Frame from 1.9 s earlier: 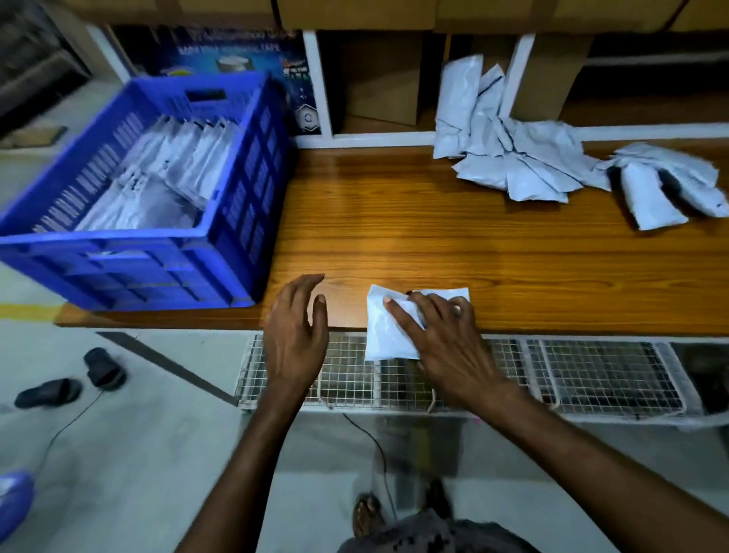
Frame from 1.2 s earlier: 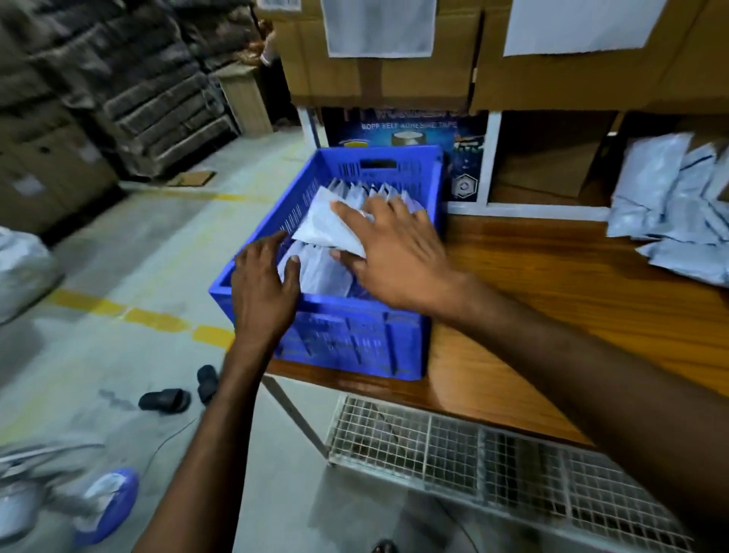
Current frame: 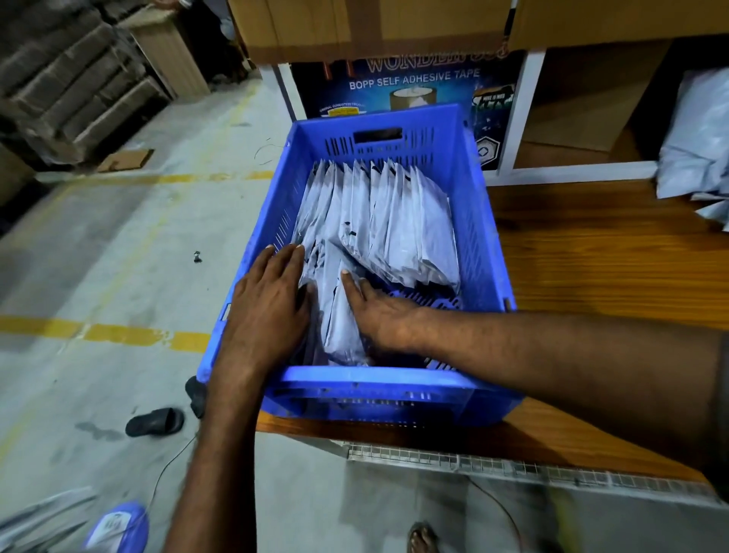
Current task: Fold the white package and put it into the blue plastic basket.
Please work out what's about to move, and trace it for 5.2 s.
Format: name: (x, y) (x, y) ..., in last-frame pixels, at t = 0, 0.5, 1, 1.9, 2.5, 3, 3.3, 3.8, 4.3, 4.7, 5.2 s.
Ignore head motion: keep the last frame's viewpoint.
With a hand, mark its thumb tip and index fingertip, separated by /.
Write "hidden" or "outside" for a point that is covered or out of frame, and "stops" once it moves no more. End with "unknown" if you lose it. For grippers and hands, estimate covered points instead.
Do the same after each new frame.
white plastic package: (343, 314) (356, 297) stops
left hand: (309, 281)/(296, 241) (355, 278)/(346, 260) outside/(727, 286) outside outside outside outside outside outside outside outside
right hand: (385, 335)/(344, 267) (451, 278)/(436, 265) (698, 321)/(690, 289) outside outside outside outside outside outside outside outside

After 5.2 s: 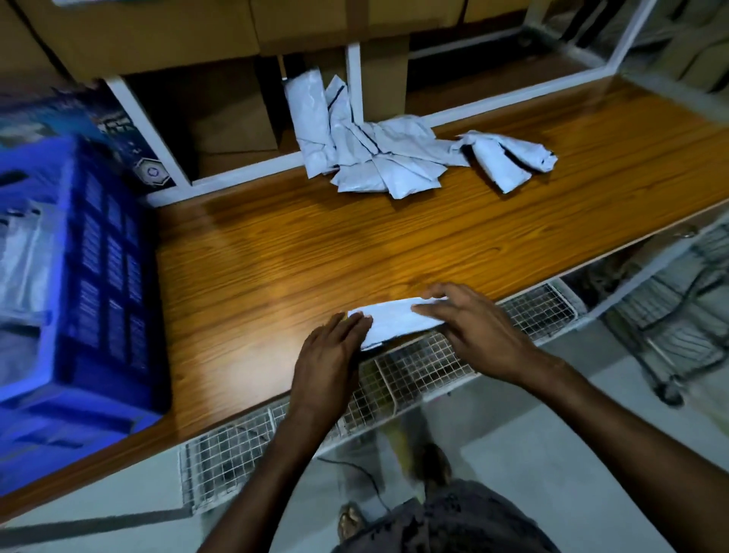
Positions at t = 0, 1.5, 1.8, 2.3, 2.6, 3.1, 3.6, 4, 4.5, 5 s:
white plastic package: (396, 319) (372, 290) (374, 312) (339, 353) (190, 360) outside outside outside outside outside
left hand: (356, 353)/(368, 319) (321, 318)/(297, 293) (303, 348)/(291, 322) (214, 390)/(218, 368) outside/(2, 399) outside outside outside outside (94, 316)/(97, 297)
right hand: (443, 324)/(416, 300) (370, 293)/(381, 253) (361, 354)/(363, 291) (386, 378)/(336, 332) (248, 377)/(188, 331) outside outside outside outside (182, 314)/(173, 298)

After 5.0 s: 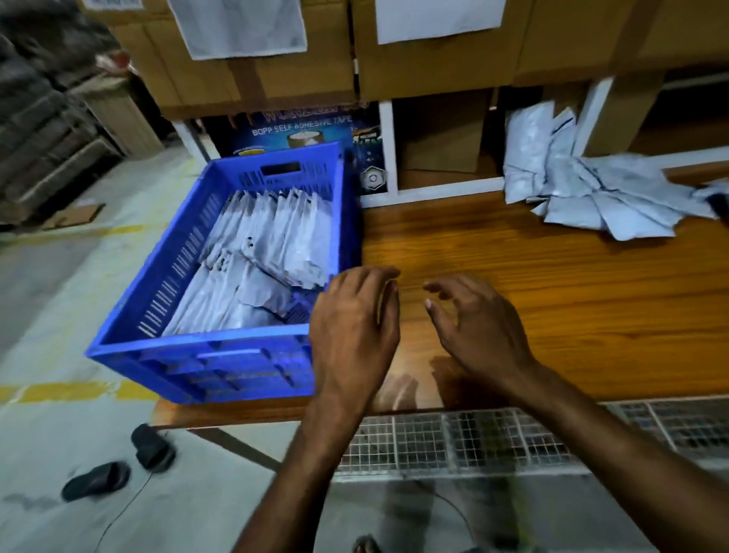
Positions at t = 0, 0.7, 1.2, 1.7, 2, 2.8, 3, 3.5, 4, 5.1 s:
white plastic package: (718, 187) (718, 187) (718, 187) outside outside (595, 340) (595, 329) (570, 329) (573, 327) (574, 322)
left hand: (391, 287)/(393, 272) (628, 292)/(617, 295) outside/(715, 278) outside outside (487, 321)/(481, 309) (555, 328)/(537, 309) (561, 347)/(533, 317) (561, 348)/(530, 312) (537, 325)/(514, 296)
right hand: (430, 304)/(425, 288) (668, 286)/(661, 273) outside outside outside (590, 353)/(561, 330) (597, 324)/(577, 303) (575, 322)/(568, 293) (573, 321)/(571, 284) (560, 325)/(557, 296)

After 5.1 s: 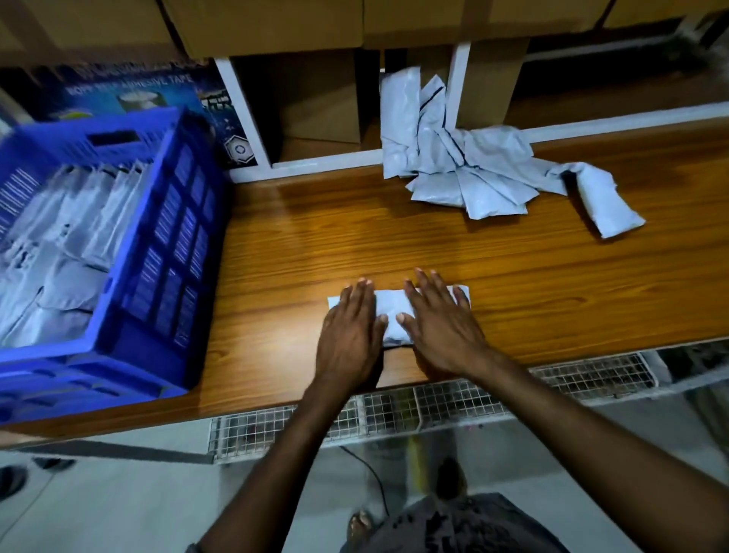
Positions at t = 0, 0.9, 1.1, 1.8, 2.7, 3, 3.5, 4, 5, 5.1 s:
white plastic package: (395, 314) (396, 334) (399, 361) (406, 322) (402, 349) (388, 394) (164, 403) outside (19, 309) (10, 308)
left hand: (379, 313)/(365, 282) (372, 361)/(353, 314) (377, 402)/(356, 339) (382, 328)/(373, 303) (324, 356)/(322, 334) (282, 387)/(289, 360) outside outside outside outside
right hand: (401, 311)/(406, 280) (426, 370)/(436, 310) (450, 391)/(443, 340) (400, 326)/(404, 294) (397, 388)/(398, 320) (440, 423)/(404, 362) (300, 397)/(247, 309) outside (66, 322)/(75, 259) (65, 309)/(68, 249)

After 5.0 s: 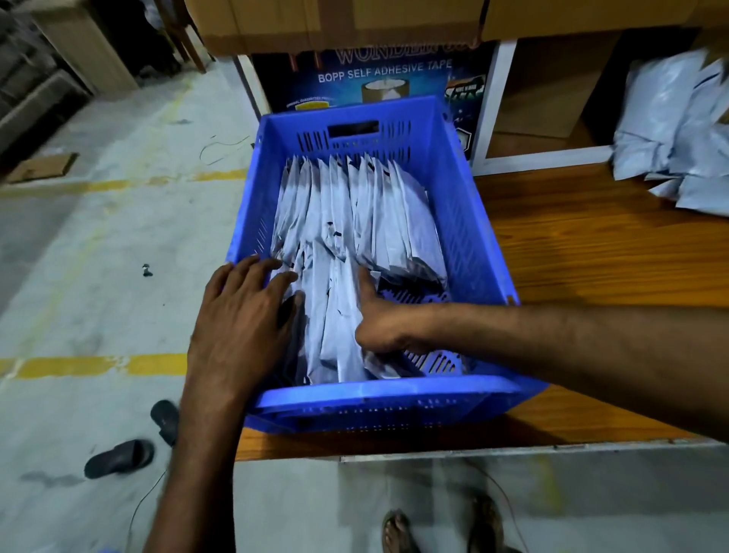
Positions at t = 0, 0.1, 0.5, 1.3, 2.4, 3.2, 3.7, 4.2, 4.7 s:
white plastic package: (362, 319) (364, 320) (356, 325) (366, 322) (407, 313) stops
left hand: (295, 298)/(287, 280) (294, 298)/(286, 282) (292, 301)/(287, 283) (297, 300)/(290, 281) (673, 348)/(670, 328) outside outside outside (671, 302)/(662, 286)
right hand: (371, 331)/(361, 261) (375, 318)/(362, 251) (380, 385)/(343, 264) (379, 342)/(378, 300) (678, 355)/(659, 337) outside outside outside outside

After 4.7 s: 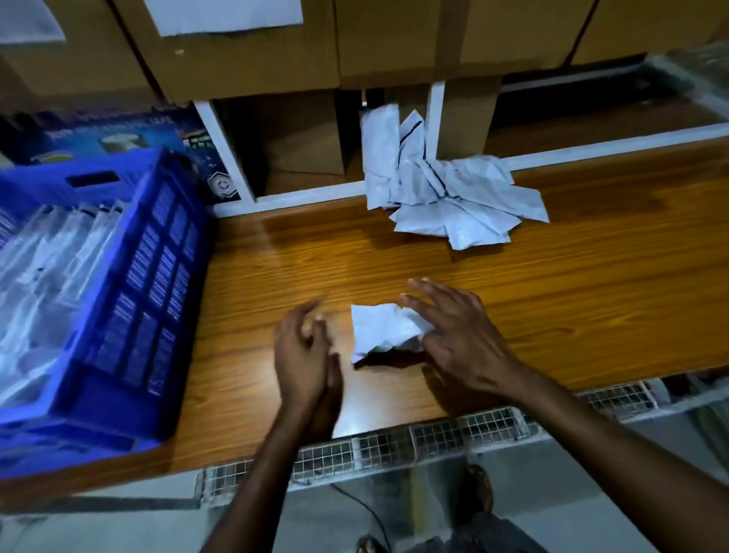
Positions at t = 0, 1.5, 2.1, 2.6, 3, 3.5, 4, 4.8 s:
white plastic package: (393, 328) (403, 345) (381, 354) (382, 354) (383, 352) (379, 348) (380, 346) (371, 361)
left hand: (316, 318)/(318, 304) (372, 342)/(359, 313) (323, 398)/(332, 375) (377, 355)/(368, 330) (381, 370)/(346, 334) (391, 371)/(388, 337) (365, 347)/(361, 317) (361, 409)/(346, 358)
right hand: (424, 330)/(406, 293) (417, 353)/(423, 296) (441, 396)/(421, 367) (397, 351)/(403, 314) (404, 369)/(415, 317) (404, 370)/(405, 336) (389, 346)/(398, 310) (386, 419)/(394, 349)

